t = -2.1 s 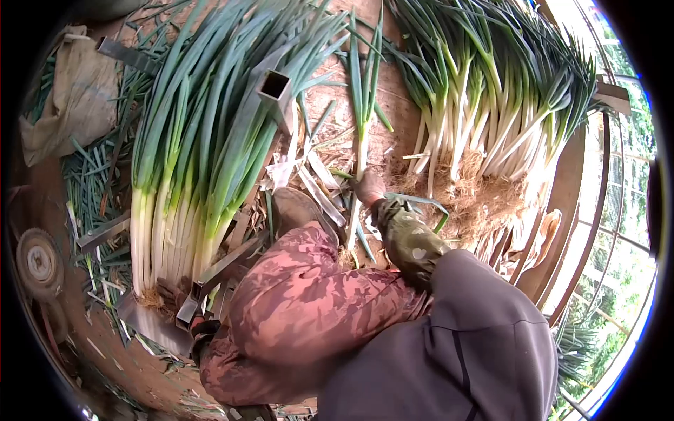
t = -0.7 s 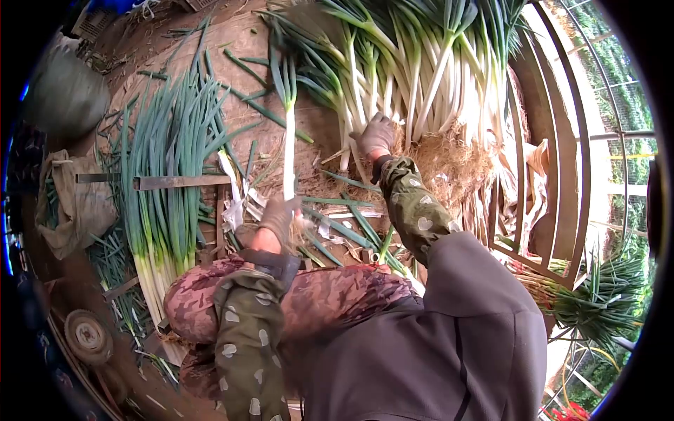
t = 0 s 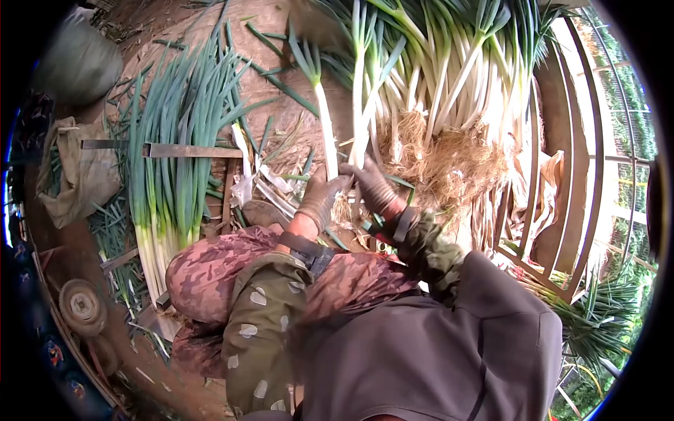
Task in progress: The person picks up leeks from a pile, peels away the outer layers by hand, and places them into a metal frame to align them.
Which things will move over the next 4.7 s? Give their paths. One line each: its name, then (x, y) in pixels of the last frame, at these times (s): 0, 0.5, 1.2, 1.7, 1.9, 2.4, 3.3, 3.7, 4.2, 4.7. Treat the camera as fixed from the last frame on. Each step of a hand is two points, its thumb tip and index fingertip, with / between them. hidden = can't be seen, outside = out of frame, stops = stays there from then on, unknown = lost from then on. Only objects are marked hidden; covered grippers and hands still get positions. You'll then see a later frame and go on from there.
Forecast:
bunch of leeks: (340, 97) (344, 101) (336, 78) (334, 77) (332, 84) (325, 94) (331, 102) (334, 102) (318, 105) (314, 128)
left hand: (348, 181)/(347, 167) (340, 186)/(335, 172) (333, 170)/(335, 166) (337, 165)/(334, 157) (337, 159)/(337, 157) (337, 162)/(333, 162) (348, 171)/(330, 163) (345, 174)/(336, 171) (322, 179)/(313, 172) (324, 219)/(315, 208)
right hand: (341, 167)/(343, 163) (340, 142)/(336, 149) (396, 86)/(398, 78) (377, 94)/(387, 91) (346, 107)/(358, 106) (336, 117)/(330, 114) (341, 167)/(340, 162) (348, 172)/(344, 168) (326, 163)/(344, 157) (316, 150)/(334, 146)

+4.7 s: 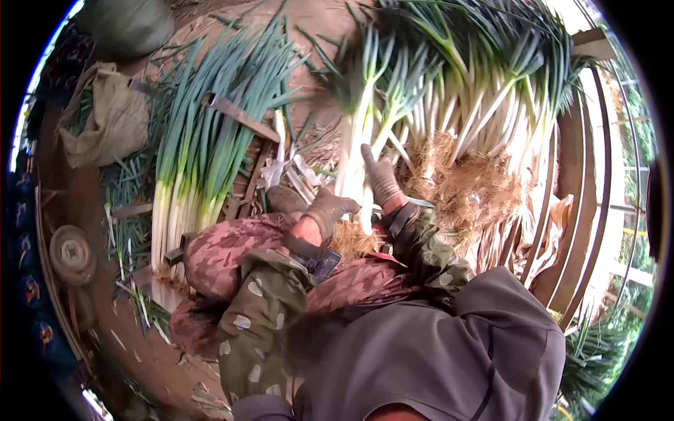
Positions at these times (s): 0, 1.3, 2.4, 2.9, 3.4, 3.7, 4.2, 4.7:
bunch of leeks: (364, 124) (247, 259) (225, 331) (134, 271) (176, 203) (176, 210) (181, 217) (182, 222)
left hand: (359, 206)/(349, 197) (232, 388)/(205, 359) (221, 412)/(204, 404) (137, 339)/(121, 329) (170, 266)/(167, 256) (170, 248)/(155, 242) (173, 248)/(167, 241) (178, 254)/(168, 249)
right hand: (362, 144)/(376, 146) (316, 184)/(311, 179) (236, 319)/(194, 321) (142, 217)/(82, 247) (180, 199)/(157, 204) (189, 218)/(162, 212) (189, 211)/(167, 207) (192, 216)/(166, 215)

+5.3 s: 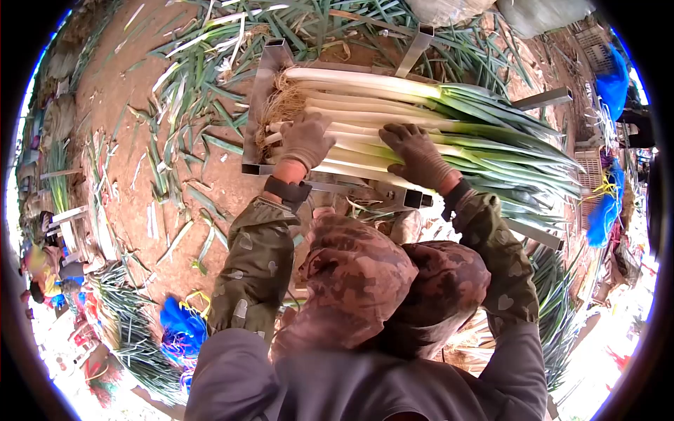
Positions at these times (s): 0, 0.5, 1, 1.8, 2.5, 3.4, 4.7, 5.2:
bunch of leeks: (405, 142) (401, 134) (396, 132) (399, 129) (412, 130) (412, 130) hidden hidden
bunch of leeks: hidden hidden hidden hidden hidden hidden (477, 284) (508, 336)
left hand: (331, 137)/(328, 122) (344, 115)/(352, 105) (332, 99)/(328, 85) (345, 100)/(337, 96) (349, 89)/(333, 76) (349, 131)/(342, 92) (322, 96)/(319, 70) (488, 359)/(498, 332)
right hand: (392, 158)/(384, 134) (424, 128)/(426, 115) (389, 138)/(395, 112) (415, 149)/(410, 106) (459, 142)/(483, 117) (444, 173)/(457, 121) (447, 316)/(445, 317) (487, 321)/(483, 315)

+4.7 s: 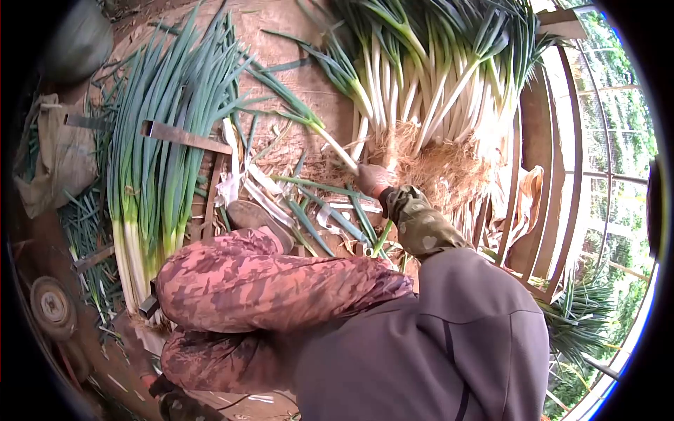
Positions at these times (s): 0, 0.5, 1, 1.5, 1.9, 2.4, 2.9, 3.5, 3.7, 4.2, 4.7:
bunch of leeks: (319, 131) (385, 99) (336, 108) (325, 103) (329, 107) (363, 93) (369, 92) (381, 109) (382, 113) (388, 108) (384, 103)
left hand: (124, 327)/(116, 319) (344, 201)/(313, 168) (326, 168)/(324, 173) (334, 171)/(329, 175) (352, 171)/(346, 171) (397, 160)/(391, 157) (368, 148)/(367, 149) (382, 185)/(383, 178) (382, 196)/(382, 187) (386, 181)/(387, 178) (370, 186)/(374, 187)
right hand: (354, 175)/(359, 174) (337, 146)/(332, 150) (385, 116)/(405, 106) (380, 120)/(414, 103) (385, 112)/(400, 111) (379, 110)/(391, 117) (396, 116)/(399, 124) (382, 188)/(375, 189) (380, 190)/(375, 194) (403, 114)/(419, 102) (398, 95)/(388, 98)

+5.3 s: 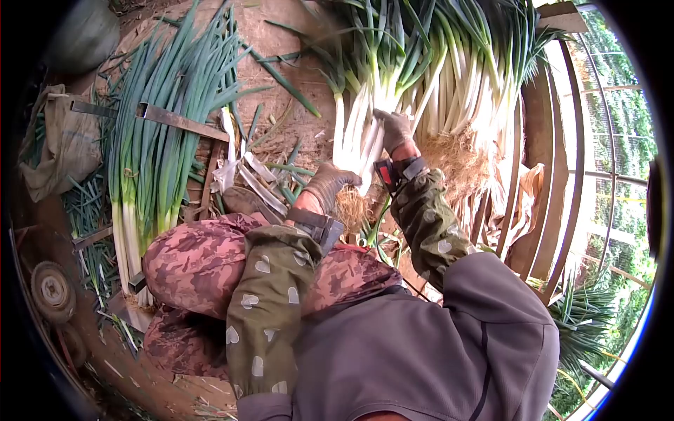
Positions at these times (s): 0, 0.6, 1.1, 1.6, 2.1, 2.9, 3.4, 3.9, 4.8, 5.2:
bunch of leeks: (369, 103) (337, 114) (330, 110) (268, 149) (62, 181) (157, 203) (145, 217) (144, 218) (148, 200) (148, 200)
left hand: (360, 178)/(359, 174) (325, 239)/(319, 215) (340, 234)/(311, 210) (254, 344)/(211, 296) (128, 380)/(93, 345) (161, 301)/(154, 281) (138, 269)/(138, 272) (136, 267)/(143, 272) (136, 278)/(128, 280) (137, 275)/(128, 270)
right hand: (373, 111)/(377, 112) (341, 133)/(301, 137) (322, 145)/(304, 146) (315, 109)/(259, 103) unknown

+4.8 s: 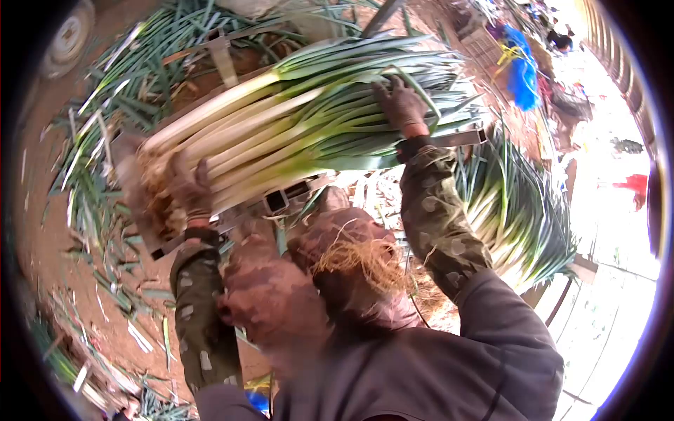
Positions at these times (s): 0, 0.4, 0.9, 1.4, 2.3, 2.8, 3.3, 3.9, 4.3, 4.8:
long-rooted leek: (409, 252) (409, 252) (409, 252) (409, 252) (395, 204) (310, 119) (287, 163) (299, 163) hidden hidden
green leek leaf: (356, 163) (356, 163) (365, 159) (364, 176) hidden hidden hidden hidden hidden hidden
left hand: (202, 158)/(188, 148) (201, 155)/(197, 137) (202, 155)/(197, 137) (202, 154)/(198, 136) (202, 154)/(196, 137) (219, 212)/(212, 208) (207, 217)/(203, 205) (198, 219)/(192, 209) (192, 223)/(185, 211) (182, 236)/(172, 223)
right hand: (372, 85)/(394, 74) (376, 113)/(388, 89) (408, 154)/(404, 148) (464, 82)/(459, 80) (397, 230)/(402, 219) (351, 121)/(326, 96) (311, 170)/(288, 162) (397, 134)/(397, 111) (404, 158)/(412, 139) (458, 233)/(474, 236)

